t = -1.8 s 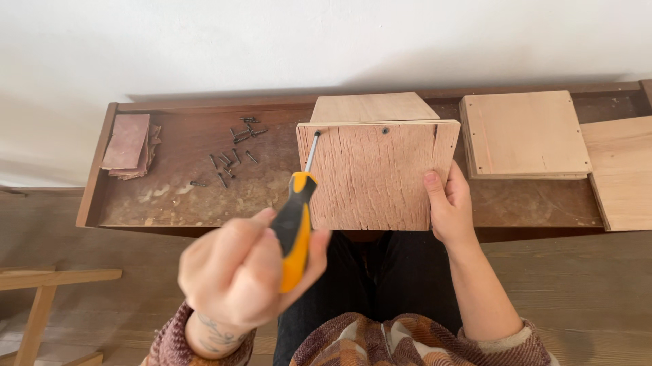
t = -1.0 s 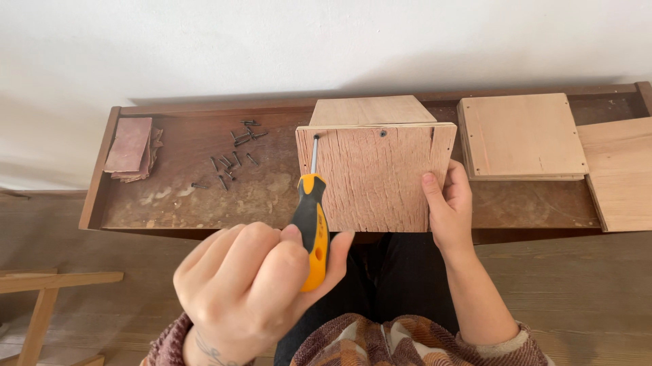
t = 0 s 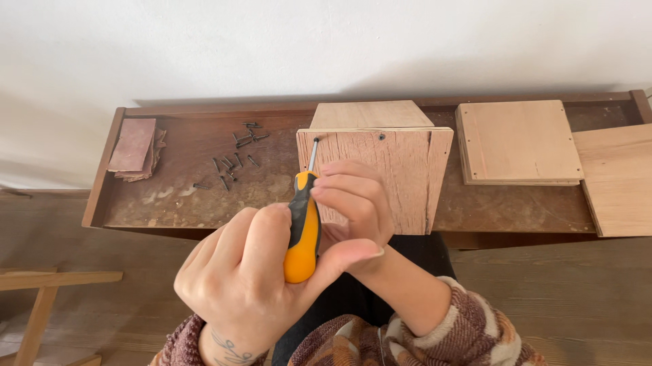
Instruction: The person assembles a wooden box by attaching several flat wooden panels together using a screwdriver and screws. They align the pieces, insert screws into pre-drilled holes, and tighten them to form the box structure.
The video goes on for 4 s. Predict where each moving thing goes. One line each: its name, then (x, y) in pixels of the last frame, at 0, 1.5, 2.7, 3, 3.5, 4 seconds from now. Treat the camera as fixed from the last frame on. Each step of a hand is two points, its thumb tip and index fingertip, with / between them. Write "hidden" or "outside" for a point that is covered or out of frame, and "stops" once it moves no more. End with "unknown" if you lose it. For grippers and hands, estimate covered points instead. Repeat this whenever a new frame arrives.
yellow and black screwdriver: (304, 208) (317, 209) (282, 140) (127, 177) (230, 144) (200, 126)
partly assembled plywood box: (377, 171) (377, 171) (361, 197) (355, 179) (364, 157) (363, 157)
black screw: (317, 139) hidden hidden (301, 118) stops
left hand: (375, 251)/(277, 249) (367, 199)/(314, 200) (303, 147)/(311, 146) (183, 135)/(83, 134) (258, 138)/(232, 109) (227, 120)/(177, 91)
right hand: (300, 212)/(319, 192) (322, 199)/(321, 160) (394, 180)/(405, 156) (398, 163)/(411, 148) (403, 123)/(416, 107) (413, 118)/(424, 96)

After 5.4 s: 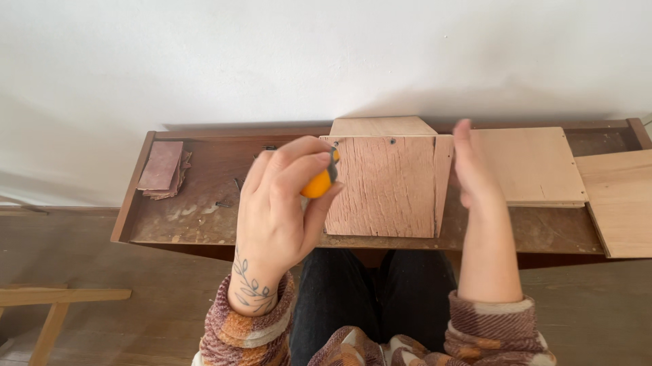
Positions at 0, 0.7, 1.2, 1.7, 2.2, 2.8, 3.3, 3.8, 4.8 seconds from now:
yellow and black screwdriver: (322, 177) (325, 177) (327, 185) (323, 183) (296, 175) (299, 173) (307, 168) (310, 166) (325, 184)
left hand: (338, 181)/(324, 159) (349, 159)/(325, 168) (358, 176)/(307, 195) (349, 179)/(318, 175) (313, 166)/(288, 162) (290, 165)/(292, 182) (295, 162)/(298, 181) (330, 187)/(322, 179) (343, 159)/(331, 158)
right hand: (461, 120)/(448, 129) (417, 156)/(422, 122) (416, 156)/(422, 122) (415, 154)/(421, 120) (416, 154)/(422, 128) stops

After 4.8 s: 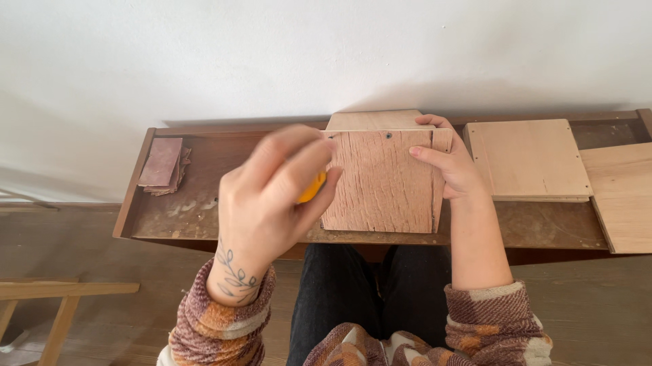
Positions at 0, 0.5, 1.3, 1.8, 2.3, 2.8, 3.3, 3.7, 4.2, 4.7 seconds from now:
yellow and black screwdriver: (314, 184) (311, 178) (312, 172) (306, 173) (310, 164) (303, 186) (263, 179) (327, 168) (326, 148) (329, 144)
left hand: (333, 158)/(319, 158) (332, 166)/(299, 173) (329, 159)/(300, 169) (314, 210)/(307, 193) (325, 179)/(306, 182) (350, 188)/(281, 194) (307, 134)/(301, 132) (321, 160)/(336, 148) (323, 152)/(323, 140) (328, 151)/(320, 147)
right hand: (413, 150)/(420, 124) (413, 150)/(421, 124) (413, 150)/(421, 124) (413, 150)/(421, 124) (413, 151)/(421, 125) (414, 150)/(422, 124) (402, 159)/(415, 124) stops

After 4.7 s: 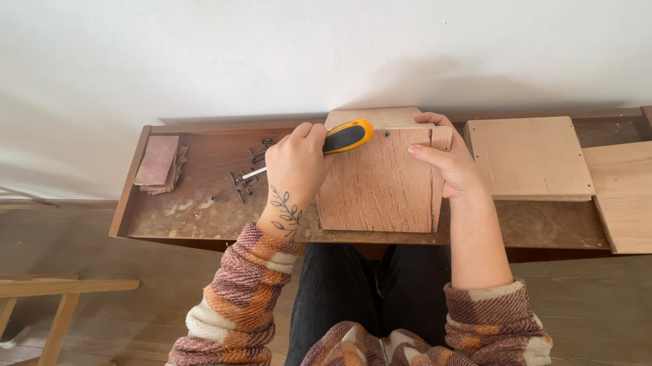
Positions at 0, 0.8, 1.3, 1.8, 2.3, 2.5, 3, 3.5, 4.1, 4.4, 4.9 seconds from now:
yellow and black screwdriver: (328, 142) (308, 134) (244, 176) (236, 124) (360, 184) (370, 183) (400, 159) (391, 165) (407, 183) (374, 156) (405, 164)
left hand: (327, 149)/(318, 145) (309, 144)/(299, 135) (257, 193)/(249, 179) (290, 140)/(259, 105) (391, 180)/(362, 179) (400, 174)/(366, 173) (419, 174)/(429, 150) (413, 152)/(381, 170) (436, 157)/(390, 183) (392, 205)/(393, 176) (469, 225)/(419, 168)
right hand: (401, 159)/(413, 123) (400, 159)/(413, 123) (398, 158)/(410, 122) (412, 149)/(421, 123) (397, 158)/(412, 121) (399, 157)/(413, 122) (404, 154)/(416, 123) (410, 152)/(419, 126) stops

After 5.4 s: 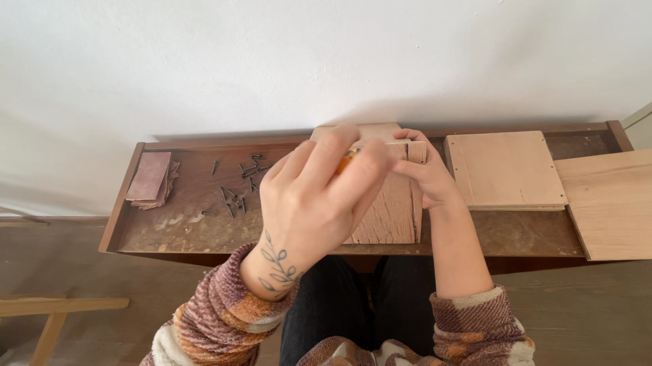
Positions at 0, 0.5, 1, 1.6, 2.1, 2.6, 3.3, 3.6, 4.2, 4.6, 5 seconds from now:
yellow and black screwdriver: (346, 161) (366, 193) (371, 190) (361, 187) (350, 172) (357, 175) (367, 180) (367, 178) (367, 175) (367, 172) (361, 164)
left hand: (391, 160)/(353, 176) (395, 189)/(343, 203) (370, 215)/(367, 229) (350, 218)/(353, 222) (367, 180)/(333, 206) (340, 206)/(350, 230) (368, 205)/(361, 226) (362, 176)/(379, 200) (376, 164)/(358, 182) (350, 199)/(348, 216) (404, 206)/(360, 212)

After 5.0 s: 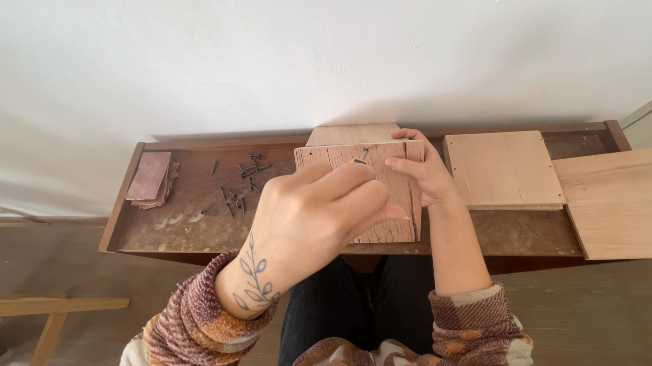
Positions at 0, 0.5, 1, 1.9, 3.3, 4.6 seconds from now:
yellow and black screwdriver: (360, 163) (366, 202) (369, 202) (357, 200) (346, 204) (303, 165)
left hand: (402, 204)/(358, 210) (393, 192)/(349, 198) (355, 217)/(355, 208) (396, 233)/(362, 208) (389, 211)/(346, 194) (368, 151)/(371, 156)
right hand: (388, 161)/(397, 138) (387, 161)/(397, 138) (388, 160)/(396, 138) (388, 160)/(397, 138) (388, 160)/(397, 139) (376, 169)/(389, 139)

